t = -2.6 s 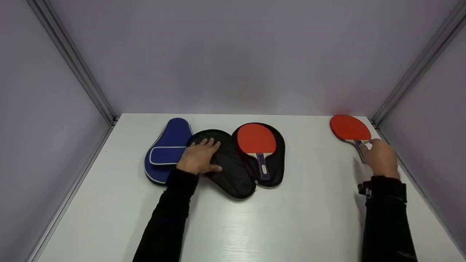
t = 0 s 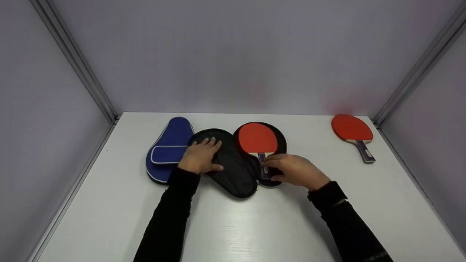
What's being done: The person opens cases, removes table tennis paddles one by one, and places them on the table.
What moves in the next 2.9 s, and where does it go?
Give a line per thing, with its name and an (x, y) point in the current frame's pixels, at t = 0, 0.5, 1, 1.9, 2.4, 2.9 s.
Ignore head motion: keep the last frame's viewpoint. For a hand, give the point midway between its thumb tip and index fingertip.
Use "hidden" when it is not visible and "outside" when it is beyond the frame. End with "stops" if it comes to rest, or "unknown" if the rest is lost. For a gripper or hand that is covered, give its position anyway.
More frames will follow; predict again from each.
red table tennis paddle: (258, 142) (258, 141) (258, 140) (258, 137) (262, 131) (268, 125)
right hand: (268, 172) (265, 173) (265, 174) (267, 161) (272, 147) (285, 136)

